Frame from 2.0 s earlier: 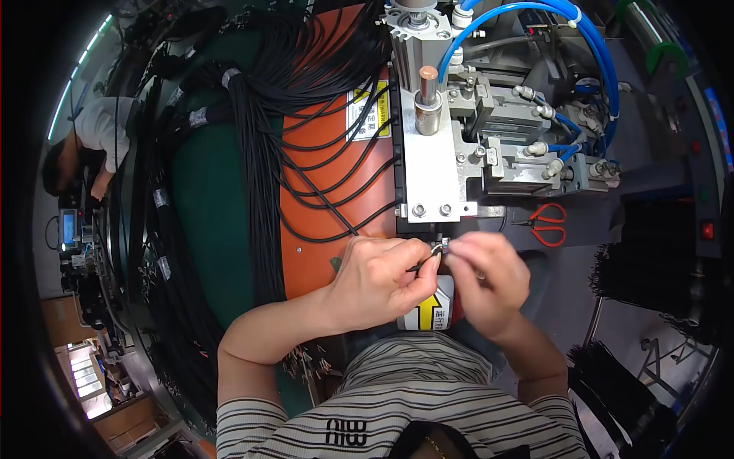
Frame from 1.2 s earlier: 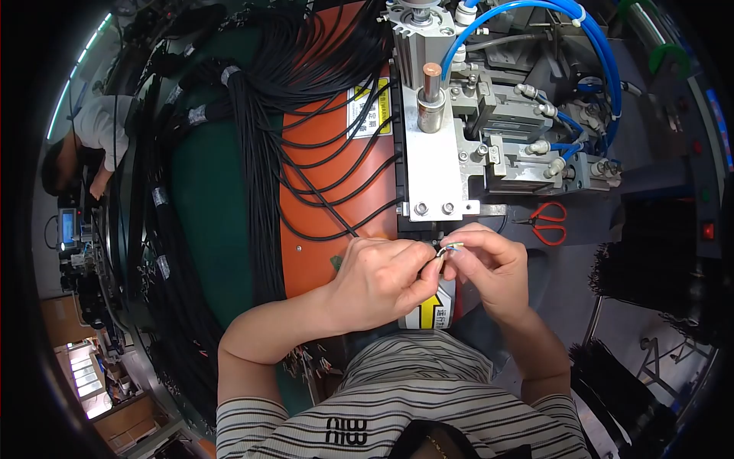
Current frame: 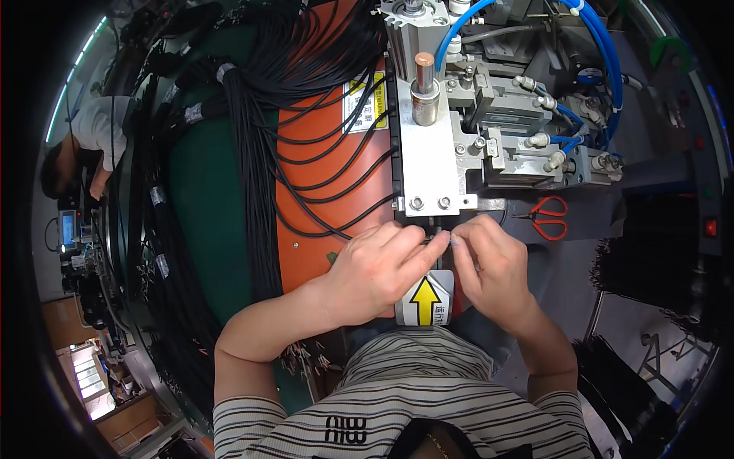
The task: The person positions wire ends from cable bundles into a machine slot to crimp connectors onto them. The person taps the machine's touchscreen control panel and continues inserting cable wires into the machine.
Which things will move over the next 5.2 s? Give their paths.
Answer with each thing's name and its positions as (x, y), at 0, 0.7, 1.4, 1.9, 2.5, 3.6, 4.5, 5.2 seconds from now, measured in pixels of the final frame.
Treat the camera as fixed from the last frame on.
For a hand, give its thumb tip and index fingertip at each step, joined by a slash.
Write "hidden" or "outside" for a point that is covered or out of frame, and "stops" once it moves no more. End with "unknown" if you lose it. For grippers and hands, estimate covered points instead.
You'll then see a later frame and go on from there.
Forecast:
single black cable: (310, 212) (314, 210) (314, 209) (296, 204) (305, 221) stops
left hand: (410, 264)/(438, 236) (423, 264)/(436, 240) (422, 270)/(438, 243) (372, 249)/(388, 230) unknown

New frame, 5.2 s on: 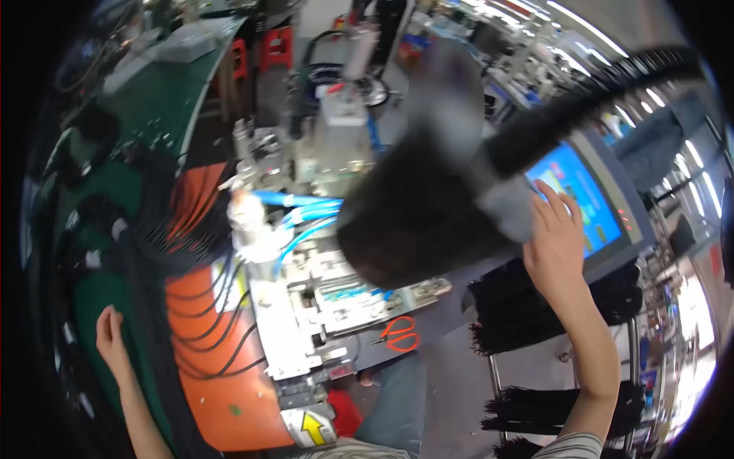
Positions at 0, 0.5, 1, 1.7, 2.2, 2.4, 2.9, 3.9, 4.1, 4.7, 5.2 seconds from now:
bundle of black cables: (149, 321) (149, 321) (149, 321) (149, 321) (168, 336) (170, 309) (178, 331) (186, 343) (188, 344) stops
left hand: (110, 315)/(109, 307) (120, 324)/(116, 311) (115, 326)/(113, 311) (116, 326)/(114, 313) (182, 397)/(139, 358) (170, 370)/(132, 336) (164, 384)/(160, 359) (301, 410)/(297, 392) (294, 410)/(301, 388) (298, 409)/(305, 391) (300, 406)/(297, 397)
right hand: (526, 222)/(530, 202) (520, 288)/(526, 265) (564, 228)/(568, 208) (498, 284)/(501, 264) (205, 457)/(181, 427) outside/(179, 433) (171, 407)/(168, 392) (326, 377)/(313, 373) (320, 380)/(311, 378) (317, 397)/(317, 389) (308, 399)/(301, 387)

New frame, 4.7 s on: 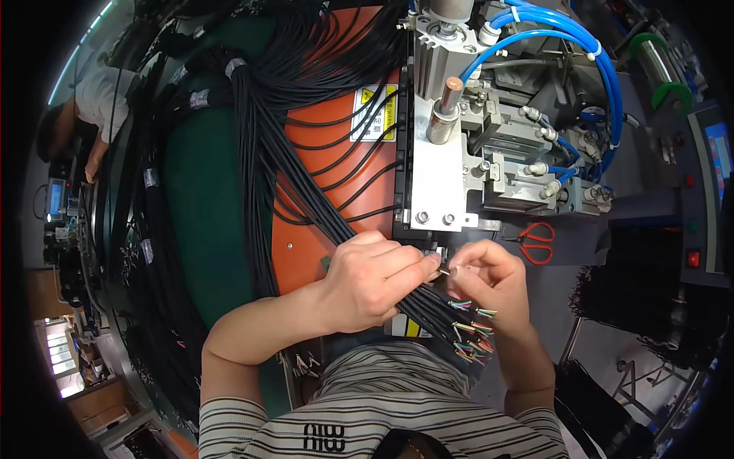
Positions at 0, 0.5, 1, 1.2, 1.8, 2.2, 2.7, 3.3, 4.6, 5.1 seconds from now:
bundle of black cables: (298, 184) (299, 183) (298, 183) (298, 184) (300, 182) (294, 187) (295, 188) (290, 183) (271, 164) (269, 168)
left hand: (411, 284)/(434, 260) (417, 280)/(420, 266) (431, 282)/(423, 267) (426, 284)/(423, 270) (408, 299)/(417, 283) (405, 297)/(428, 248) (409, 288)/(436, 254) (410, 282)/(432, 254) (381, 272)/(395, 253) unknown
right hand: (443, 275)/(449, 263) (428, 274)/(427, 256) (445, 273)/(436, 253) (446, 272)/(437, 257) (443, 281)/(445, 275) (447, 257)/(454, 257) (448, 260)/(453, 254) (463, 257)/(462, 250) unknown

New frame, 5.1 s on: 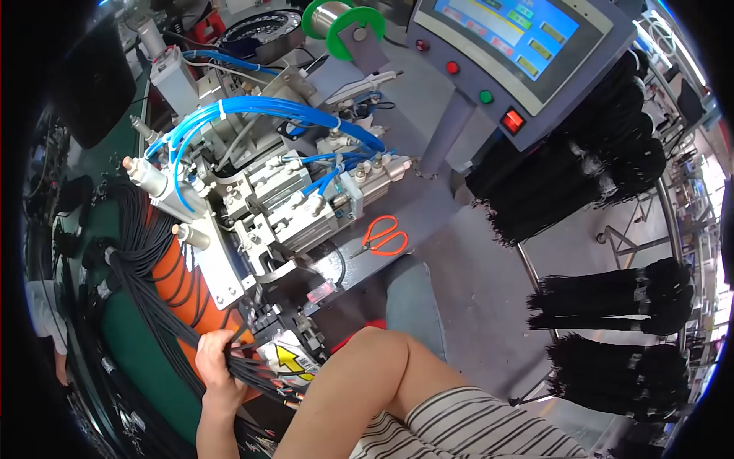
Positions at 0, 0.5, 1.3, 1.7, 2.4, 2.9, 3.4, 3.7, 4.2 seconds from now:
bundle of black cables: (155, 317) (155, 320) (166, 322) stops

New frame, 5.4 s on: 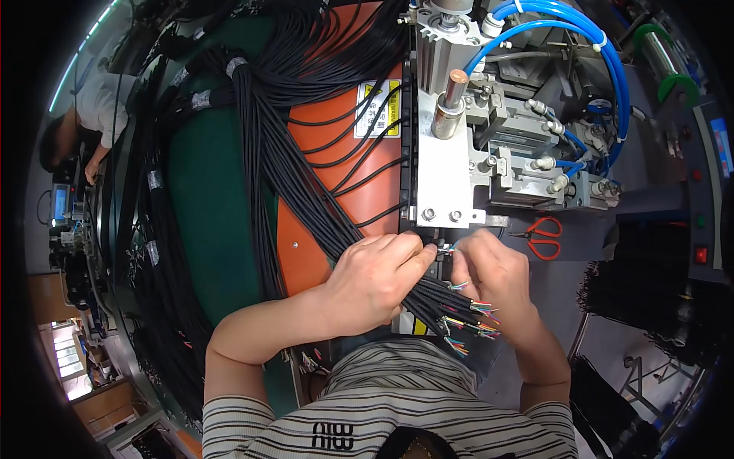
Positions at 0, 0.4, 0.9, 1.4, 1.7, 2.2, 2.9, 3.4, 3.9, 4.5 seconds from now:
left hand: (401, 296)/(432, 249) (413, 289)/(443, 251) (414, 275)/(437, 251) (390, 271)/(405, 249) (414, 293)/(426, 270) (421, 288)/(434, 271) (424, 290)/(429, 271) (417, 277)/(430, 252) (417, 285)/(442, 249) (421, 274)/(444, 250)
right hand: (454, 256)/(460, 255) (456, 255)/(460, 251) (456, 250)/(460, 246) (455, 276)/(455, 263) (457, 276)/(451, 264) (453, 275)/(448, 259) (452, 274)/(443, 252) (456, 259)/(464, 259) (455, 256)/(461, 253) (459, 248)/(462, 248)

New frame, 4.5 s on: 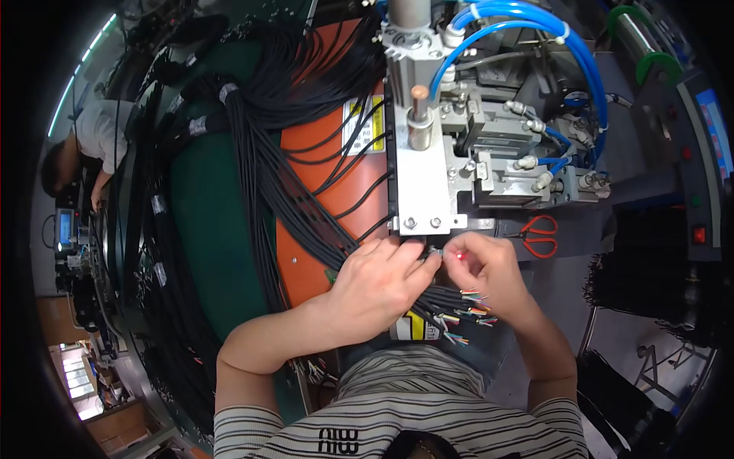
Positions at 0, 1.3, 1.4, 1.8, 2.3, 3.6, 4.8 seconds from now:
left hand: (412, 281)/(432, 256) (415, 284)/(415, 273) (416, 285)/(413, 276) (421, 297)/(420, 280) (420, 302)/(418, 285) (418, 304)/(416, 289) (411, 287)/(437, 254)
right hand: (449, 253)/(451, 253) (440, 271)/(439, 256) (442, 272)/(443, 257) (430, 278)/(431, 262) (440, 286)/(433, 263) (440, 277)/(445, 271) (447, 262)/(451, 256)

